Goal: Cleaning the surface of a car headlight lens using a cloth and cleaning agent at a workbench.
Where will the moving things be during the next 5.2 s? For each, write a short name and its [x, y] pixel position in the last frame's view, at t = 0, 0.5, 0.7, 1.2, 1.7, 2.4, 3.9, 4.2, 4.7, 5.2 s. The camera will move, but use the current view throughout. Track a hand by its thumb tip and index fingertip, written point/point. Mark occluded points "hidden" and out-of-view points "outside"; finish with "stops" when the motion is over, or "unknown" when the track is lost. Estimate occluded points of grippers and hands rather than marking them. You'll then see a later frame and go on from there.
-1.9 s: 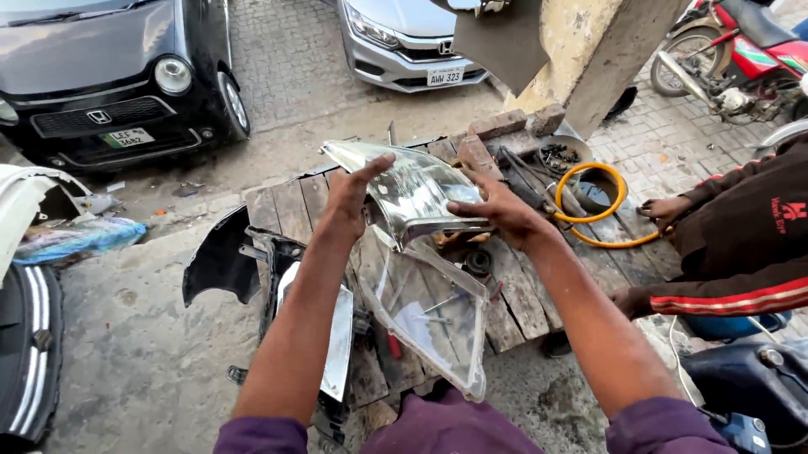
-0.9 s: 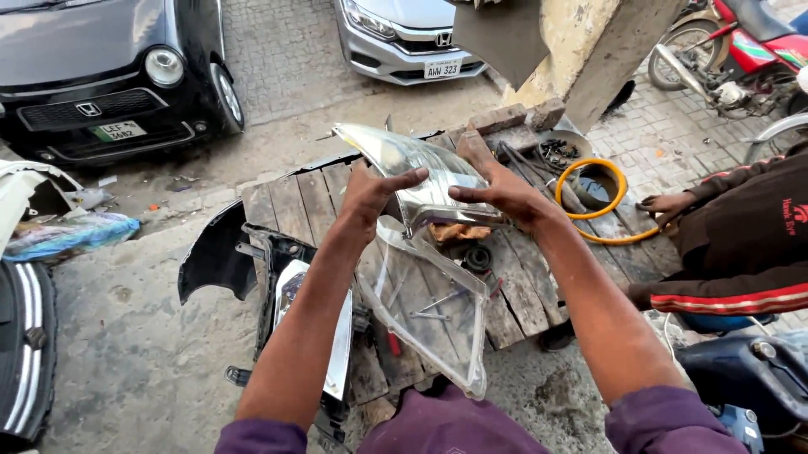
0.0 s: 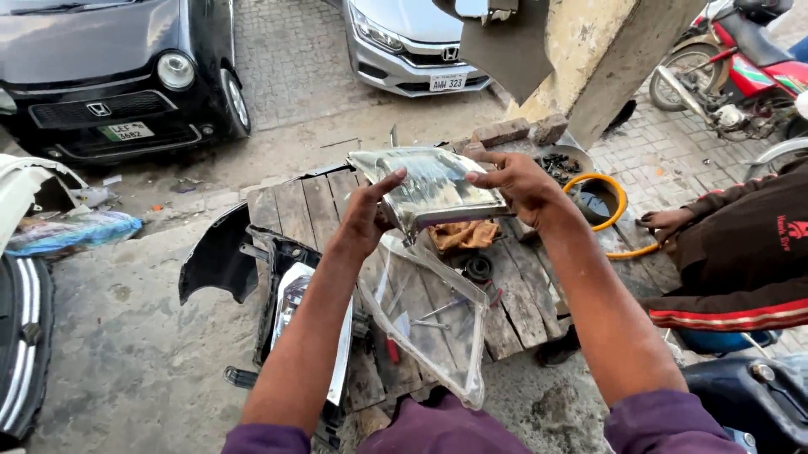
chrome reflector insert with small clear cover: [429, 187] [418, 183] [422, 189] [418, 185] [384, 182] [378, 184] [378, 160] [373, 166] [373, 159] [365, 159]
left hand: [406, 179]/[394, 182] [395, 170]/[380, 176] [389, 170]/[379, 183] [367, 152]/[373, 180] [323, 147]/[361, 148] [342, 133]/[366, 146] [339, 106]/[334, 117] [338, 141]/[341, 136] [363, 151]/[353, 123] [339, 137]/[336, 124]
right hand: [461, 175]/[466, 153] [473, 184]/[468, 184] [476, 176]/[474, 188] [475, 160]/[473, 176] [433, 185]/[442, 175] [397, 243]/[368, 129] [433, 197]/[404, 125] [424, 221]/[414, 149] [380, 218]/[414, 143] [385, 216]/[416, 152]

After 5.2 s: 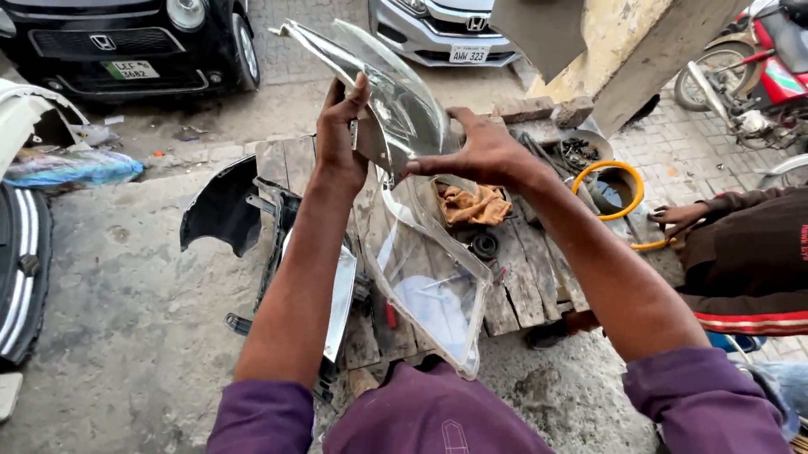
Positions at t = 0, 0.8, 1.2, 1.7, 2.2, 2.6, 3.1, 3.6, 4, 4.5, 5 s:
left hand: [367, 78]/[363, 67] [371, 68]/[372, 62] [369, 69]/[364, 64] [371, 71]/[369, 65] [369, 67]/[370, 60] [367, 66]/[379, 67] [370, 75]/[379, 72] [355, 67]/[363, 77] [344, 61]/[371, 73] [339, 61]/[390, 67] [344, 68]/[375, 73]
right hand: [408, 169]/[444, 107] [406, 148]/[439, 99] [408, 145]/[441, 98] [417, 137]/[445, 96] [400, 142]/[430, 98] [395, 153]/[430, 92] [401, 151]/[422, 84] [399, 156]/[421, 87] [396, 155]/[422, 82] [386, 158]/[426, 81] [395, 176]/[421, 86]

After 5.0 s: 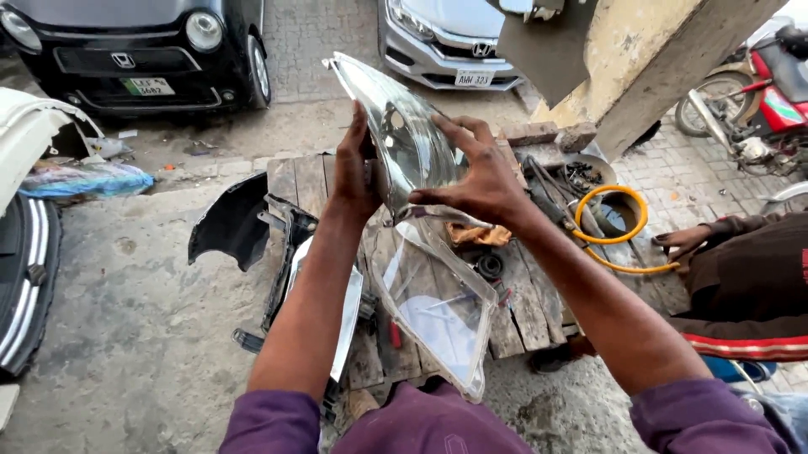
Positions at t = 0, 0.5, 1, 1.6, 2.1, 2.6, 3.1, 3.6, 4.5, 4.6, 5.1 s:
chrome reflector insert with small clear cover: [407, 144] [449, 200] [455, 211] [440, 214] [454, 210] [471, 214] [471, 237] [479, 252] [428, 236] [431, 232] [499, 232]
left hand: [363, 98]/[389, 101] [430, 139]/[449, 160] [477, 205]/[453, 202] [437, 178]/[412, 185] [449, 189]/[412, 184] [451, 191]/[403, 198] [433, 218]/[415, 238] [464, 221]/[442, 238] [427, 217]/[407, 220] [412, 205]/[403, 213] [394, 284]/[374, 288]
right hand: [407, 199]/[433, 115] [444, 205]/[456, 118] [453, 226]/[459, 150] [455, 240]/[456, 184] [452, 251]/[475, 184] [473, 268]/[476, 201] [483, 253]/[475, 224] [482, 284]/[480, 237] [423, 310]/[433, 225] [429, 296]/[445, 219] [525, 248]/[494, 249]

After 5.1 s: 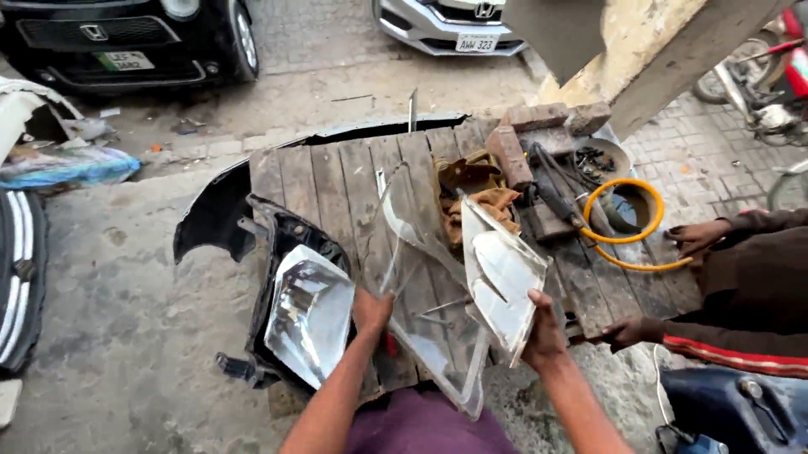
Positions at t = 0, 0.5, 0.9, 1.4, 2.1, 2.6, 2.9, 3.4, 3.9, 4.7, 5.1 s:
chrome reflector insert with small clear cover: [501, 275] [526, 257] [483, 253] [509, 261] [471, 324] [458, 320] stops
large clear headlight lens: [423, 296] [425, 285] [409, 265] [346, 229] [333, 186] [372, 124] [374, 137] [432, 153] [493, 172] [544, 207] [553, 189]
orange cloth: [486, 211] [486, 211] [486, 211] [486, 211] [486, 211] [487, 213] [478, 217] [529, 145] [470, 163] [516, 118] [515, 144]
left hand: [390, 290]/[369, 292] [372, 298]/[364, 298] [376, 301]/[363, 285] [301, 271]/[280, 255] [304, 243]/[275, 228] [313, 215]/[279, 197] [338, 203]/[295, 185] [383, 183]/[342, 143] [445, 184]/[409, 127] [480, 213]/[459, 135] [472, 200]/[461, 109]
right hand: [530, 274]/[496, 267] [559, 275]/[499, 256] [521, 289]/[496, 272] [523, 298]/[526, 286] [492, 331]/[495, 325] [478, 240]/[504, 204] [489, 209]/[494, 203] [586, 87]/[579, 65] [476, 149]/[483, 118] [495, 101]/[525, 61] [470, 164]/[476, 108]

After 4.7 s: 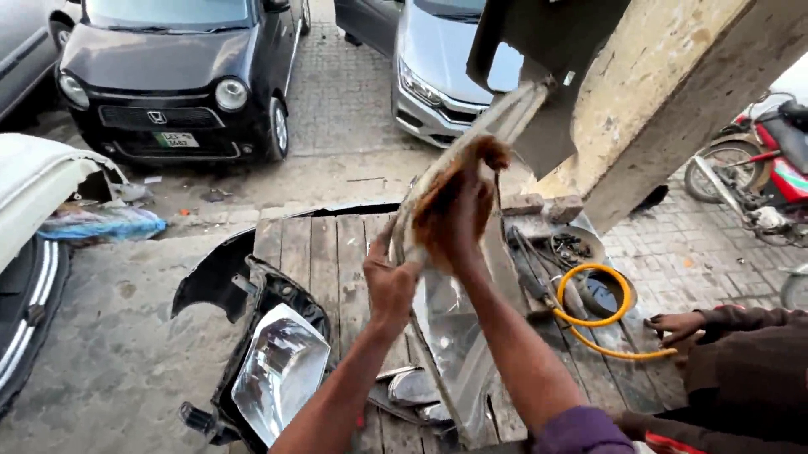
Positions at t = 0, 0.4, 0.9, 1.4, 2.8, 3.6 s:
large clear headlight lens: [457, 271] [457, 256] [428, 220] [437, 243] [433, 157] [442, 155]
orange cloth: [452, 202] [449, 221] [435, 330] [439, 165] [484, 257] [467, 300]
left hand: [417, 277]/[403, 212] [408, 265]/[402, 192] [383, 243]/[363, 178] [393, 249]/[380, 187] [364, 192]/[361, 125] [383, 134]/[392, 86]
right hand: [442, 189]/[466, 160] [423, 238]/[422, 193] [420, 320]/[413, 301] [435, 163]/[475, 103] [483, 266]/[467, 241] [490, 321]/[485, 322]

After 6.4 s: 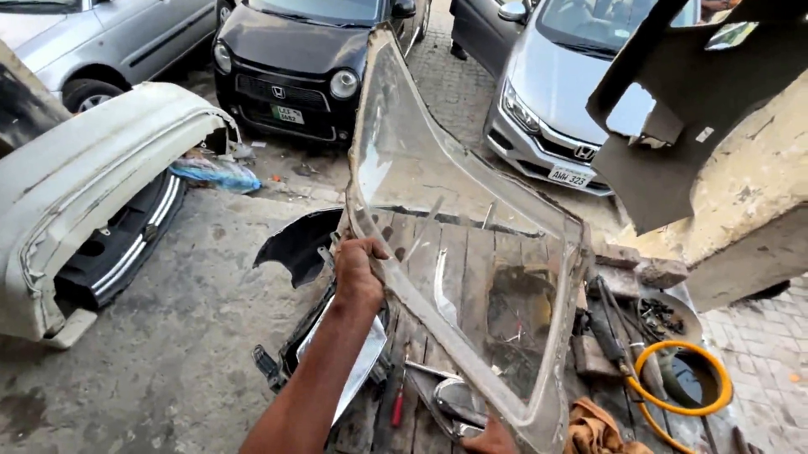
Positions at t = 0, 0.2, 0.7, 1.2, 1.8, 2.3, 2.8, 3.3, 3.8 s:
chrome reflector insert with small clear cover: [457, 404] [508, 431] [673, 285] [484, 259] [467, 262] [476, 265] [477, 264] [468, 270] [466, 276]
large clear headlight lens: [461, 246] [451, 236] [456, 286] [507, 306] [517, 322] [527, 330] [529, 329] [525, 336] [534, 369]
left hand: [392, 256]/[373, 220] [381, 251]/[363, 216] [400, 286]/[392, 259] [444, 313]/[438, 276] [452, 333]/[422, 288] [456, 337]/[435, 288] [458, 337]/[442, 290] [455, 345]/[425, 303] [449, 356]/[442, 313]
right hand: outside/[493, 423] [496, 425]/[517, 388] [653, 327]/[678, 289] [465, 277]/[536, 257] [460, 279]/[520, 264] [463, 275]/[530, 274] [465, 274]/[531, 277] [462, 285]/[505, 286] [474, 275]/[495, 228]

